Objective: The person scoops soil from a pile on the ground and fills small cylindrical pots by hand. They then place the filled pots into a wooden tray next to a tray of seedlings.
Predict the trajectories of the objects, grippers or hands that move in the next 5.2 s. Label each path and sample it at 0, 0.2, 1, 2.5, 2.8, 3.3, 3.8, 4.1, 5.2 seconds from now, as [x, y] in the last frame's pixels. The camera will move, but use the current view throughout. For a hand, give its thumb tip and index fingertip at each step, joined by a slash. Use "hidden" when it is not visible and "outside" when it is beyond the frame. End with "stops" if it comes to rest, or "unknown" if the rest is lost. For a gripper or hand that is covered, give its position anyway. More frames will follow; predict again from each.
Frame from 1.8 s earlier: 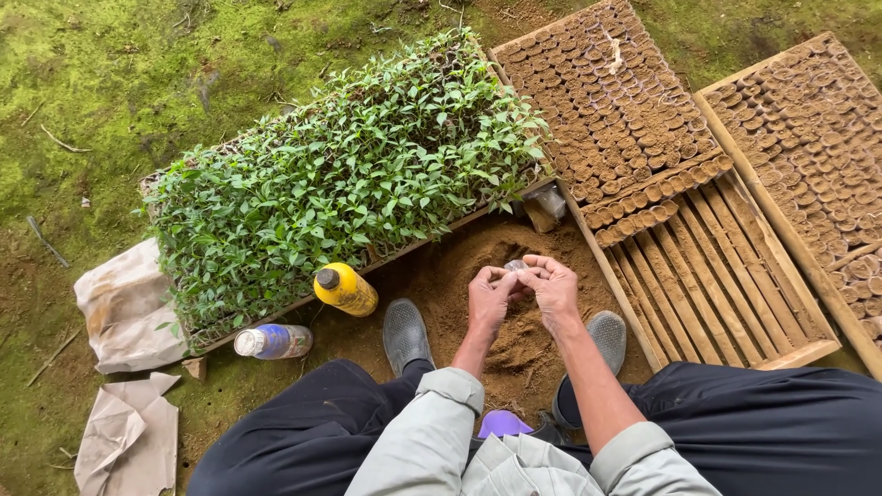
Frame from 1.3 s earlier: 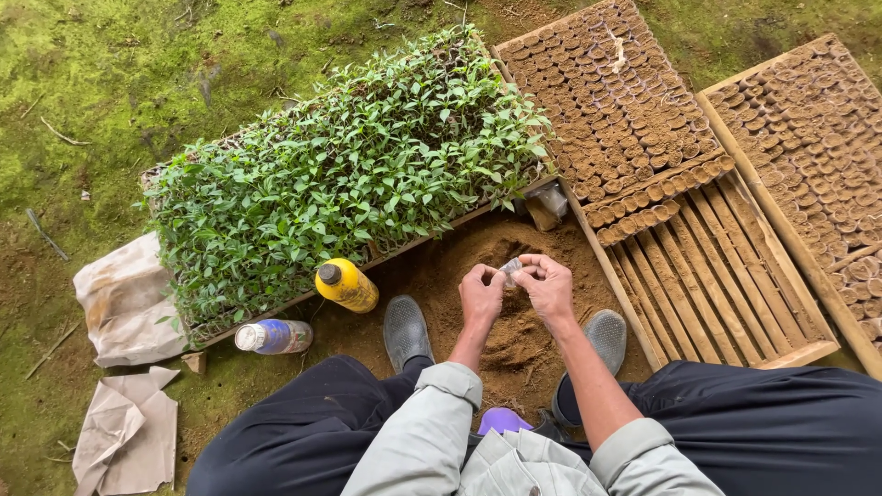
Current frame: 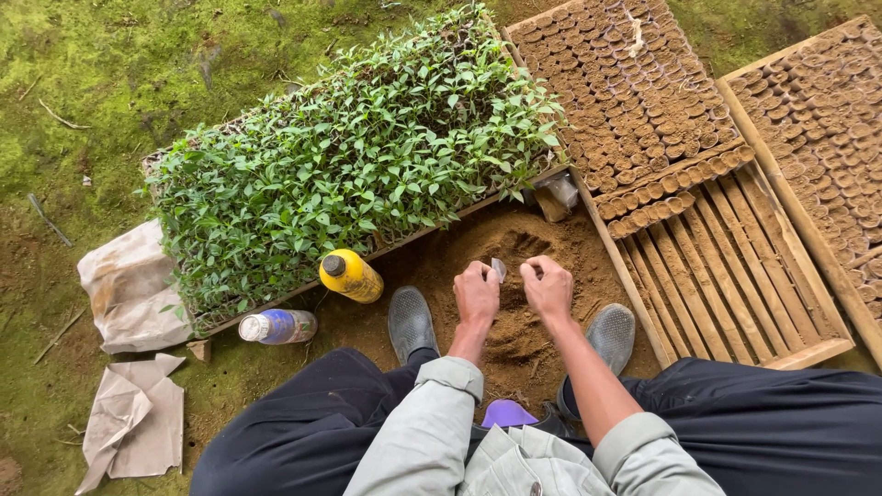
left hand: [494, 274]/[497, 279] [486, 274]/[490, 279] [483, 273]/[486, 280] [478, 264]/[483, 270] [481, 260]/[492, 260] [477, 264]/[478, 263] [479, 269]/[481, 266] [478, 267]/[478, 264] [468, 261]/[470, 255]
right hand: [523, 268]/[523, 267] [524, 281]/[532, 279] [496, 267]/[494, 264] [499, 269]/[500, 263] [499, 271]/[500, 264] [496, 281]/[487, 271] [492, 282]/[489, 283] [514, 263]/[515, 261] [500, 260]/[497, 254]

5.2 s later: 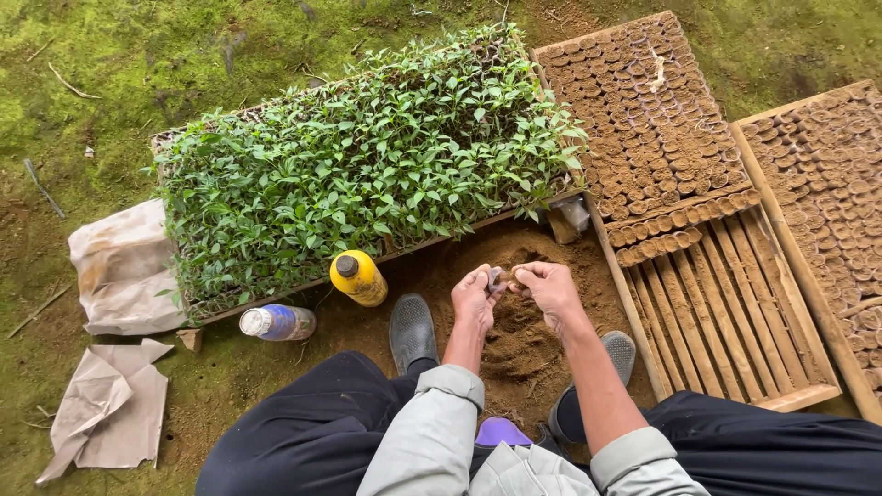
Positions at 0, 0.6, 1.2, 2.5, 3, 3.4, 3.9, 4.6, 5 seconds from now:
right hand: [518, 273]/[514, 267] [516, 273]/[510, 268] [512, 282]/[505, 270] [512, 298]/[516, 294] [520, 266]/[519, 261] [517, 270]/[512, 263] [517, 271]/[514, 262] [514, 282]/[510, 268] [508, 282]/[507, 274]

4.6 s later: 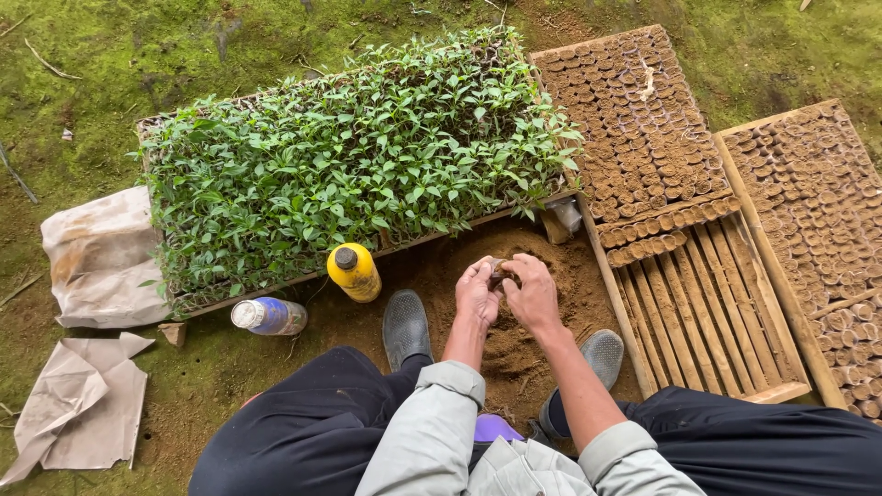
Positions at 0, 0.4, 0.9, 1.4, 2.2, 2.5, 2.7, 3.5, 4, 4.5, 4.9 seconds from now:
right hand: [508, 280]/[503, 266] [501, 281]/[501, 272] [502, 271]/[500, 264] [521, 275]/[534, 260] [525, 288]/[524, 284] [521, 266]/[517, 262] [514, 266]/[511, 260] [513, 264]/[509, 261] [513, 270]/[507, 263] [507, 278]/[503, 264] [509, 307]/[525, 286]

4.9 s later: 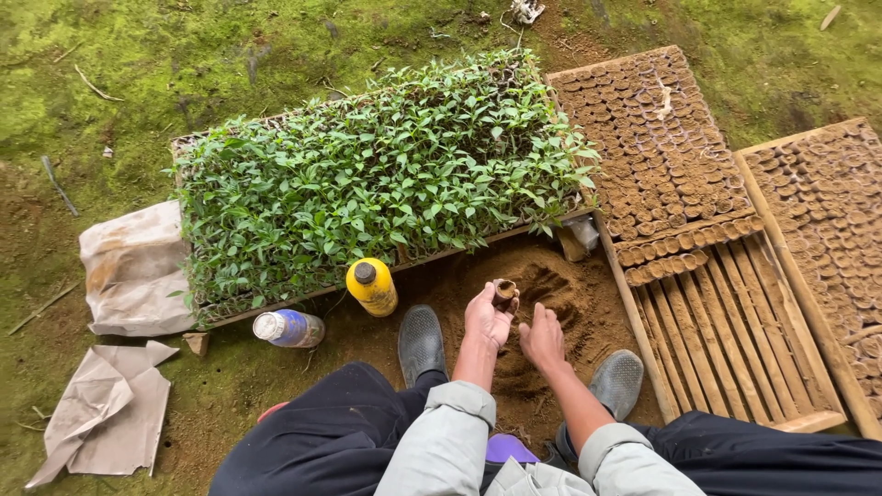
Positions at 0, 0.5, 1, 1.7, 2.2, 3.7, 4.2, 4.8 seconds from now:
small clear plastic sleeve pot: [504, 293] [507, 288] [520, 287] [534, 287] [524, 291] [513, 290] [519, 291] [545, 294]
left hand: [486, 280]/[498, 281] [489, 275]/[502, 274] [505, 272]/[513, 272] [522, 271]/[528, 265] [510, 275]/[516, 271] [500, 273]/[506, 269] [506, 272]/[514, 270] [538, 276]/[542, 273]
right hand: [520, 326]/[536, 305] [517, 331]/[514, 327] [539, 279]/[534, 268] [548, 274]/[554, 266] [538, 279]/[544, 279] [518, 275]/[526, 270] [521, 277]/[529, 274] [552, 284]/[556, 283]

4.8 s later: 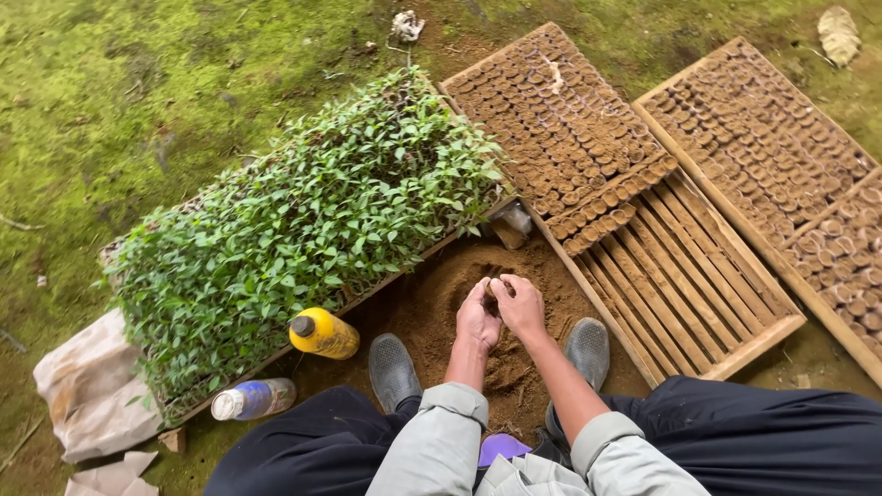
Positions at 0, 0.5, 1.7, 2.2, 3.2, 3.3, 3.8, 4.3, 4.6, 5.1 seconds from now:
small clear plastic sleeve pot: [491, 295] [540, 286] [638, 200] stops
small clear plastic sleeve pot: hidden hidden hidden hidden hidden hidden [515, 214] [520, 210] [510, 234] [480, 277]
left hand: [481, 279]/[485, 275] [539, 274]/[540, 270] [626, 264]/[618, 264] [624, 265]/[617, 266] [489, 285]/[499, 295] [485, 279]/[499, 294] [489, 277]/[497, 280] [490, 283]/[498, 284] [485, 267]/[493, 274] [471, 274]/[477, 283]
right hand: [494, 283]/[500, 281] [545, 277]/[544, 272] [636, 194]/[638, 190] [632, 197]/[635, 196] [505, 262]/[508, 277] [511, 253]/[511, 257] [521, 220]/[521, 218] [530, 216]/[527, 209] [518, 239]/[517, 240] [497, 271]/[497, 281]

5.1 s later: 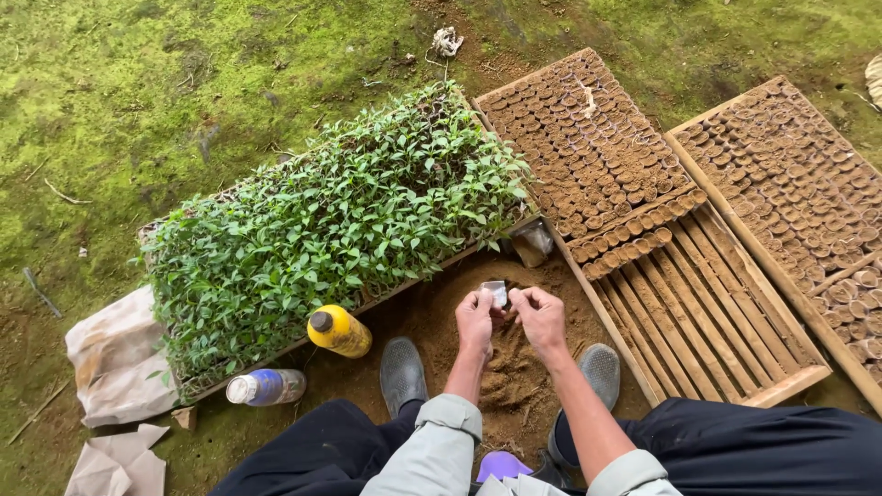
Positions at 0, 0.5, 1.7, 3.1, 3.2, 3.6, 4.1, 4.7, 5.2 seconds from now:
small clear plastic sleeve pot: [493, 293] [505, 302] [491, 302] [462, 311] stops
left hand: [485, 289]/[490, 299] [498, 293]/[502, 303] [496, 310]/[485, 302] [456, 317]/[459, 319] [455, 318]/[457, 320] [457, 317]/[459, 320] [463, 319]/[465, 321] stops
right hand: [511, 290]/[510, 299] [515, 305]/[519, 290] [500, 311]/[498, 289] [471, 355]/[479, 324] [482, 358]/[480, 345] [473, 325]/[472, 315] [472, 321]/[467, 309] [471, 317]/[465, 307] [473, 312]/[467, 304]

